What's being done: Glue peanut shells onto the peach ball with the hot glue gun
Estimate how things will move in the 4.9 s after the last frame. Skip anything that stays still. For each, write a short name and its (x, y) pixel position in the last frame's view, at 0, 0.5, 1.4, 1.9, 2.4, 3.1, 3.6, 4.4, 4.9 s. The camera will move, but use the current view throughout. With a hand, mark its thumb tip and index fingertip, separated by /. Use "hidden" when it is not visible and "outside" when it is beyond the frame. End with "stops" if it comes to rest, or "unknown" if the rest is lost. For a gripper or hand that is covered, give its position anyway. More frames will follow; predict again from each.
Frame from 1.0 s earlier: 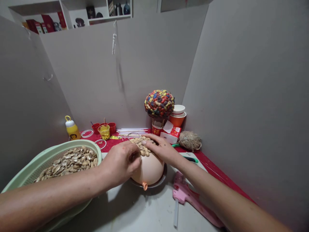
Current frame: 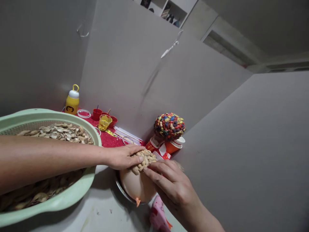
left hand: (145, 160)/(146, 149) (144, 160)/(145, 149) (145, 159)/(144, 148) (144, 160)/(145, 149) (144, 159)/(145, 150) (144, 160)/(145, 151) (143, 160)/(145, 150) (145, 170)/(145, 149) (144, 168)/(145, 149)
right hand: (153, 177)/(142, 174) (147, 175)/(139, 173) (163, 181)/(155, 175) (152, 178)/(142, 172) (151, 177)/(142, 171) (150, 183)/(140, 174) (147, 180)/(137, 172) (151, 169)/(156, 149) (148, 170)/(148, 152)

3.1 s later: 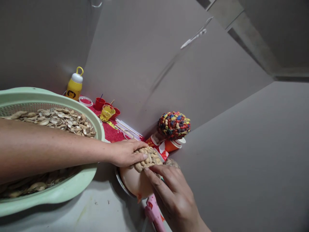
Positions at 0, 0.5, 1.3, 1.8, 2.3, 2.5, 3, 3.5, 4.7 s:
left hand: (148, 157)/(149, 147) (147, 157)/(148, 147) (149, 167)/(149, 145) (147, 165)/(149, 145) (149, 167)/(149, 146) (148, 167)/(150, 147) (148, 152)/(149, 145) (148, 156)/(150, 147) (149, 157)/(150, 148)
right hand: (155, 181)/(145, 171) (152, 179)/(141, 169) (155, 167)/(161, 147) (150, 167)/(152, 148) (153, 166)/(151, 150) (153, 166)/(151, 150) (162, 174)/(161, 165) (159, 177)/(148, 171) (160, 182)/(151, 173)

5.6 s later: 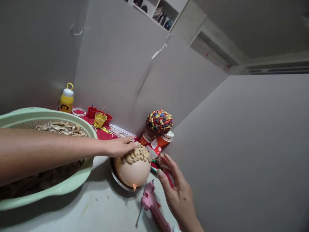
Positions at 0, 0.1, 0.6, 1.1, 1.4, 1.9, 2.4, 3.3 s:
peach balloon partly covered with peanut shells: (133, 165) (133, 165) (137, 170) (134, 169) (137, 171) (126, 164) (132, 167) (126, 173)
right hand: (159, 172)/(163, 156) (156, 171)/(163, 154) (152, 167)/(157, 154) (150, 166)/(152, 152) (158, 178)/(161, 158) unknown

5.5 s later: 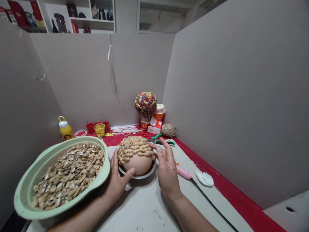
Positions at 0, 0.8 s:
left hand: (131, 167)/(116, 149) (149, 230)/(166, 222)
right hand: (160, 147)/(162, 137) (171, 149)/(165, 147)

